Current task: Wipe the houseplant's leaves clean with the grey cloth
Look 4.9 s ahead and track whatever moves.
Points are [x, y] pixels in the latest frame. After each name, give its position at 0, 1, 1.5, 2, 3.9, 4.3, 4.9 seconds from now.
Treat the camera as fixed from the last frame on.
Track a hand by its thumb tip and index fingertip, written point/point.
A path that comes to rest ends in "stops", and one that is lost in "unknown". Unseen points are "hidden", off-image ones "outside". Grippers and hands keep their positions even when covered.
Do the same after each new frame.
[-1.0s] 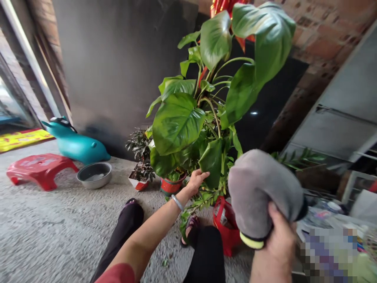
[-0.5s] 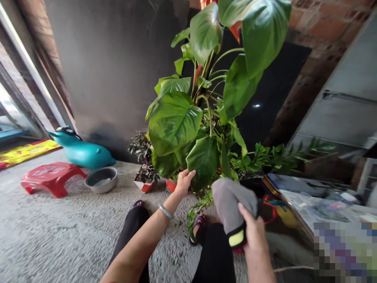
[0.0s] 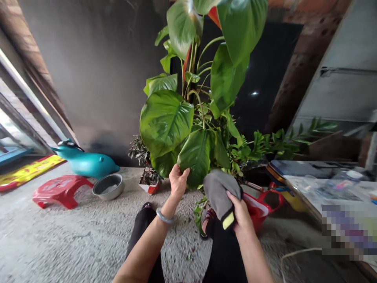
grey cloth with yellow trim: [226, 191] [209, 178] [216, 152] hidden [212, 154] [206, 185] [196, 231]
left hand: [192, 168]/[187, 166] [194, 162]/[190, 166] [197, 162]/[192, 169] [197, 163]/[191, 170] [171, 167]/[175, 163] [169, 166]/[173, 163] [171, 168]/[174, 166]

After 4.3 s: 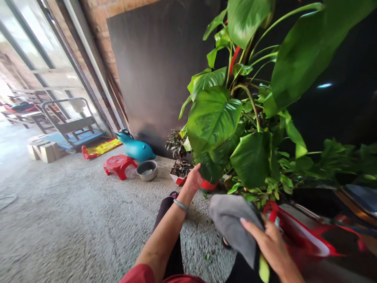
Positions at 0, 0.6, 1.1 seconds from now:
grey cloth with yellow trim: [244, 192] [225, 237] [213, 178]

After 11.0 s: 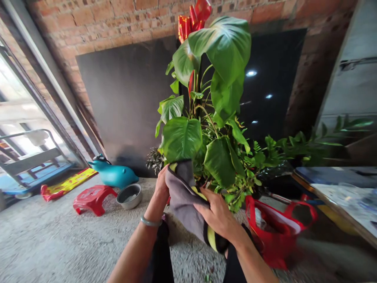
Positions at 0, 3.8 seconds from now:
grey cloth with yellow trim: [190, 202] [228, 136]
left hand: [174, 164]/[173, 167] [223, 153]/[216, 131]
right hand: [201, 209]/[194, 200] [224, 181]/[228, 184]

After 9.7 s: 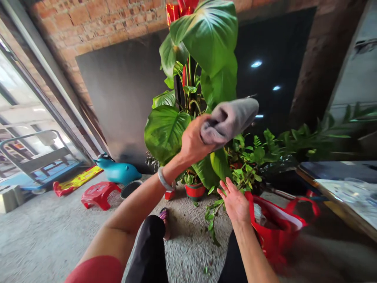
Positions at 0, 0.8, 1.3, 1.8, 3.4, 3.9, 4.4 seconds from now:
grey cloth with yellow trim: [227, 123] [194, 207] [194, 219] hidden [146, 154] [159, 201] [166, 189]
left hand: [216, 141]/[213, 121] [188, 204]/[188, 193] [191, 213]/[193, 201] unknown
right hand: [233, 185]/[229, 182] [210, 194]/[210, 193] [196, 199]/[198, 201] [197, 195]/[195, 197] [185, 165]/[187, 161] [189, 176]/[190, 176] [181, 177]/[186, 178]

